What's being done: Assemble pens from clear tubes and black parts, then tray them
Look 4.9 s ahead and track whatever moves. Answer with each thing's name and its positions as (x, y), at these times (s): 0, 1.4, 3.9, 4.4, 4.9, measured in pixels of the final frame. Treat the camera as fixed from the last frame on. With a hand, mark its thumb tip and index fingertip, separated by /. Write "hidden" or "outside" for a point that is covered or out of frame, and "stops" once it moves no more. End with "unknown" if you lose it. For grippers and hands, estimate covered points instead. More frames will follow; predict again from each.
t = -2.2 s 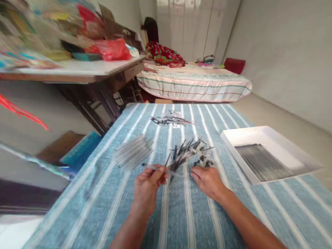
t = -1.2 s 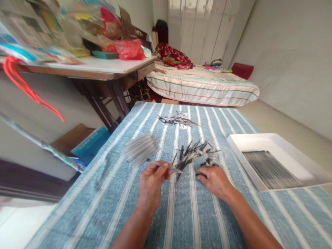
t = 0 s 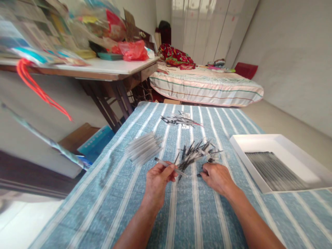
clear pen with black end cap: (170, 167) (177, 170) (288, 164) hidden hidden
left hand: (175, 165)/(174, 166) (178, 166)/(178, 168) (185, 168)/(180, 166) (170, 162)/(169, 163) (157, 160)/(157, 155)
right hand: (205, 172)/(205, 176) (196, 181)/(195, 183) (293, 167)/(299, 171) unknown

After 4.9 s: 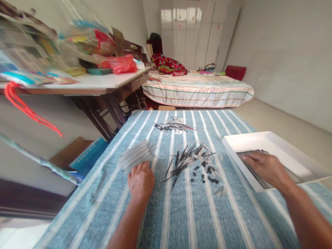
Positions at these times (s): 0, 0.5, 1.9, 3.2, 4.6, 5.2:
clear pen with black end cap: hidden hidden (165, 183) (164, 184) (170, 194) (171, 192)
small black end cap: hidden hidden hidden hidden (201, 177) (185, 185)
left hand: (151, 170)/(150, 164) (150, 169)/(150, 171) (173, 178)/(175, 176) (174, 179)/(175, 179) (179, 194)/(179, 203) (181, 192)/(181, 198)
right hand: (243, 157)/(242, 160) (199, 166)/(198, 170) (198, 170)/(198, 172) (212, 163)/(210, 168) (202, 174)/(201, 181) (190, 187)/(185, 183)

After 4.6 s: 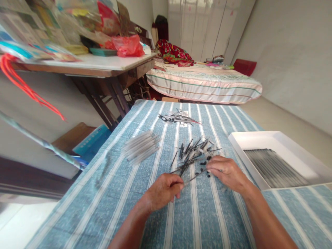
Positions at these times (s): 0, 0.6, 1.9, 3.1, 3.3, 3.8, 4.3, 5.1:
clear pen with black end cap: (175, 185) (176, 183) (181, 183) stops
small black end cap: (207, 171) (192, 177) (195, 177) (191, 182) (191, 181) (191, 179) hidden hidden
left hand: (185, 186)/(184, 194) (187, 184)/(187, 190) (190, 185)/(190, 187) (188, 186)/(188, 193) (187, 186)/(186, 195) (187, 184)/(187, 193) (188, 185)/(187, 192) (187, 184)/(188, 190)
right hand: (209, 168)/(207, 174) (197, 180)/(191, 175) (197, 182)/(198, 179) (192, 182)/(195, 188) (192, 181)/(196, 188) (193, 182)/(193, 182) (192, 184)/(195, 185) (192, 180)/(197, 188)

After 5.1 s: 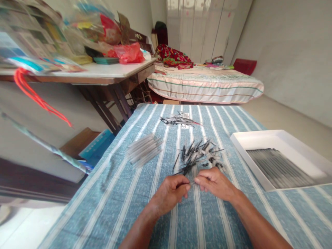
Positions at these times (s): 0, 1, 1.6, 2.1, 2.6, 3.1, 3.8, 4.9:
clear pen with black end cap: (185, 184) (185, 185) (186, 182) (177, 179) (178, 170) (177, 170) stops
small black end cap: hidden hidden hidden hidden (173, 158) (169, 159) (163, 158) (157, 160)
left hand: (190, 186)/(190, 191) (191, 187)/(190, 192) (189, 184)/(192, 186) (188, 181)/(184, 184) (185, 172)/(181, 174) (183, 171)/(181, 169) (179, 168)/(178, 168) (174, 165)/(173, 167)
right hand: (194, 181)/(200, 190) (195, 183)/(200, 188) (195, 179)/(202, 187) (223, 153)/(223, 157) (222, 164)/(222, 166) (219, 165)/(214, 166) (212, 163)/(209, 164) (191, 183)/(190, 183)

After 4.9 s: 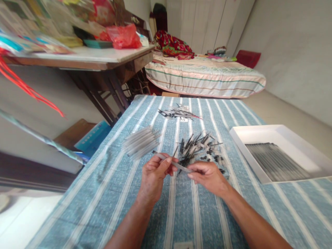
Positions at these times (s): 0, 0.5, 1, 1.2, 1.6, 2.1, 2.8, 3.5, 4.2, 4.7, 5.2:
clear pen with black end cap: (172, 163) (172, 164) (174, 161) (186, 151) (285, 142) (286, 153) (288, 156) hidden hidden hidden hidden
pile of clear tubes: (141, 142) (141, 142) (141, 142) (141, 142) (141, 142) (141, 142) (141, 142) (141, 142) (141, 139) (146, 142) (154, 147)
small black end cap: (154, 152) (154, 153) (163, 152) (177, 142) (274, 132) hidden hidden hidden hidden hidden hidden
left hand: (172, 158)/(171, 159) (174, 160)/(172, 161) (181, 161)/(181, 163) (182, 159)/(181, 159) (184, 161)/(180, 160) (185, 163)/(182, 163) (184, 164)/(181, 164) (152, 154)/(152, 150) (147, 138)/(137, 129) (157, 146)/(146, 136) (164, 149)/(154, 138)
right hand: (188, 176)/(187, 176) (187, 176)/(186, 178) (183, 172)/(183, 176) (197, 163)/(198, 165) (292, 149)/(290, 152) (291, 154)/(294, 159) (288, 153)/(291, 156) unknown

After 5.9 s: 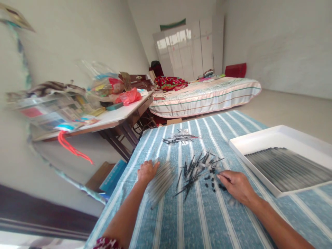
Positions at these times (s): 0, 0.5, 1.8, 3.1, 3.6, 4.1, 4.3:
clear pen tube: hidden hidden (164, 180) (181, 188) (178, 186) (175, 184) (176, 184)
thin black pen refill: hidden hidden hidden hidden (192, 173) (205, 168) (205, 168)
left hand: (159, 163)/(154, 164) (165, 169)/(162, 169) (171, 174)/(170, 175) (182, 182)/(180, 184) (178, 184)/(175, 185) (175, 183)/(171, 183) (175, 184)/(172, 184)
right hand: (219, 176)/(223, 185) (221, 173)/(224, 182) (233, 177)/(234, 181) (212, 183)/(211, 186) (200, 176)/(198, 178) (206, 172)/(204, 175) (206, 171)/(205, 175)

